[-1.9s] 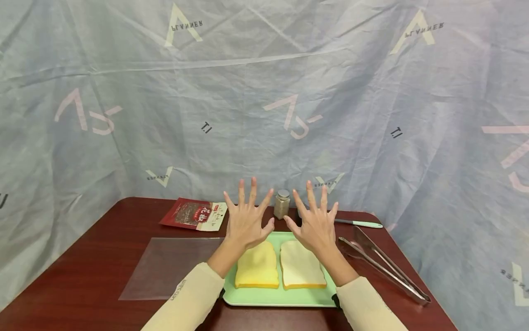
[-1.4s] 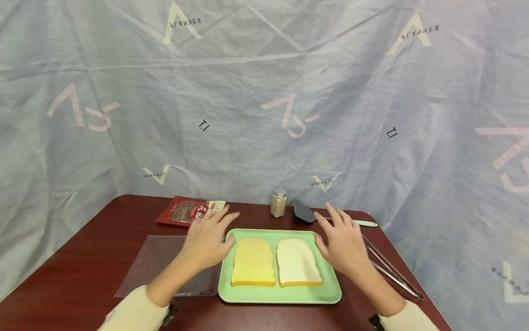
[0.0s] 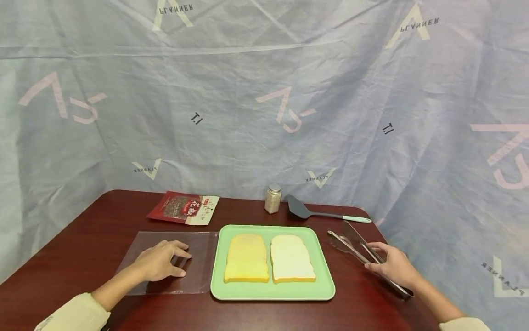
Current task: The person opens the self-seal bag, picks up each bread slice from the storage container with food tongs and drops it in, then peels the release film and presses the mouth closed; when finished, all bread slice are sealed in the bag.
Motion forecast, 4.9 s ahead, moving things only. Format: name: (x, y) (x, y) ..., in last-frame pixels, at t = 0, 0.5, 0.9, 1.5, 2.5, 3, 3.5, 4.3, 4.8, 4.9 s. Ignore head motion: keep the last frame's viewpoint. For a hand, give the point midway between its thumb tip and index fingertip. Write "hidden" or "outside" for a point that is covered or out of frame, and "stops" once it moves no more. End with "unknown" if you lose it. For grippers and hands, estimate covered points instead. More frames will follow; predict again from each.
left hand: (192, 267) (192, 270) (198, 267) (206, 265) (201, 263) (202, 254) (206, 255) (201, 227) (193, 221) (188, 217)
right hand: (368, 255) (365, 250) (322, 244) (249, 245) (224, 254) (216, 249) (214, 245) (213, 239) (218, 229) (218, 225)

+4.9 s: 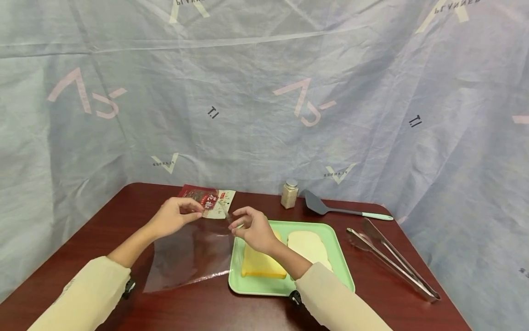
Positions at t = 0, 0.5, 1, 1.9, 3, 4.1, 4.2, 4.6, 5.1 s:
clear self-seal plastic bag: (190, 250) (189, 234) (194, 260) (196, 269) (197, 269) (191, 259) stops
left hand: (206, 213) (183, 222) (208, 277) (235, 255) (235, 257) (227, 249) stops
right hand: (235, 222) (232, 210) (239, 249) (240, 247) (237, 252) (243, 252) (242, 252) (243, 252) (233, 251)

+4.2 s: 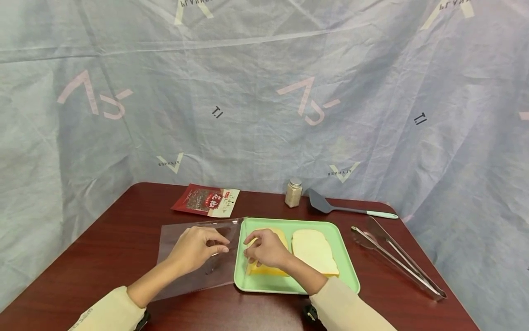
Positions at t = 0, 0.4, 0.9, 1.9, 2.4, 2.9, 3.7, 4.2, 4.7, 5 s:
clear self-seal plastic bag: (198, 258) (197, 259) (200, 258) (196, 243) (202, 245) (200, 257) (200, 255) stops
left hand: (231, 247) (228, 246) (230, 246) (232, 245) (224, 239) (221, 237) (207, 251) (207, 252) (202, 247) (202, 246)
right hand: (247, 249) (248, 250) (238, 248) (225, 264) (225, 266) (218, 256) (216, 259) (221, 265) stops

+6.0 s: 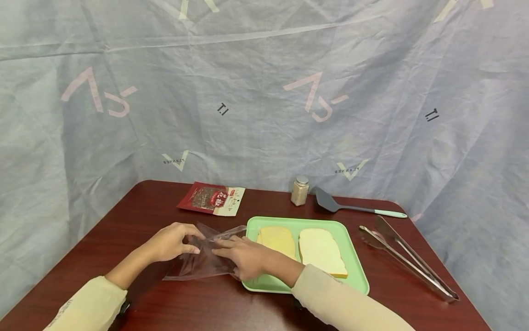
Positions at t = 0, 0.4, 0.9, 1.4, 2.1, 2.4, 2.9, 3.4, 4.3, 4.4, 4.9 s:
left hand: (205, 246) (205, 242) (203, 241) (199, 240) (197, 247) (195, 248) (199, 238) (217, 236) (237, 240) (237, 242) (232, 239)
right hand: (226, 260) (223, 259) (225, 251) (223, 255) (221, 247) (221, 250) (220, 254) (224, 257) (227, 254) (226, 254) (236, 265)

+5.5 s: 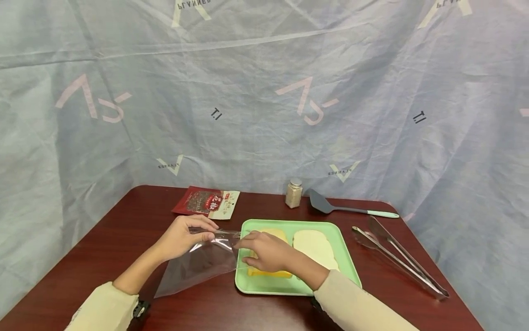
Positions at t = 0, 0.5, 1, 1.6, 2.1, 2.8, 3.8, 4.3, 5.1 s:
clear self-seal plastic bag: (199, 261) (197, 260) (192, 264) (191, 265) (190, 265) (191, 265) (192, 266) (190, 266) (189, 269)
metal food tongs: (399, 257) (399, 257) (399, 257) (399, 257) (396, 259) (394, 267) (315, 293) (310, 286) (304, 288)
left hand: (220, 235) (216, 235) (212, 239) (211, 242) stops
right hand: (241, 256) (249, 249) (292, 249) (375, 244) (393, 249) (388, 256) (309, 278) (305, 278) (299, 280)

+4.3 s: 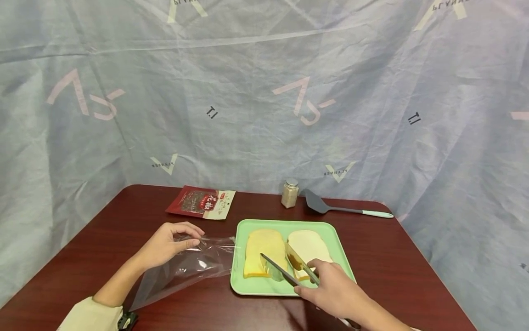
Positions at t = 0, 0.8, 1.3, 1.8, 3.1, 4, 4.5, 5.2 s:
metal food tongs: (309, 283) (303, 286) (309, 284) (315, 277) (312, 262) (312, 247) (315, 246) (316, 239)
yellow bread slice: (265, 253) (265, 253) (257, 252) (257, 253) (256, 250) (256, 250) (255, 250) (250, 247)
right hand: (302, 278) (295, 280) (301, 272) (306, 273) (309, 265) (315, 255) (317, 254) (321, 250)

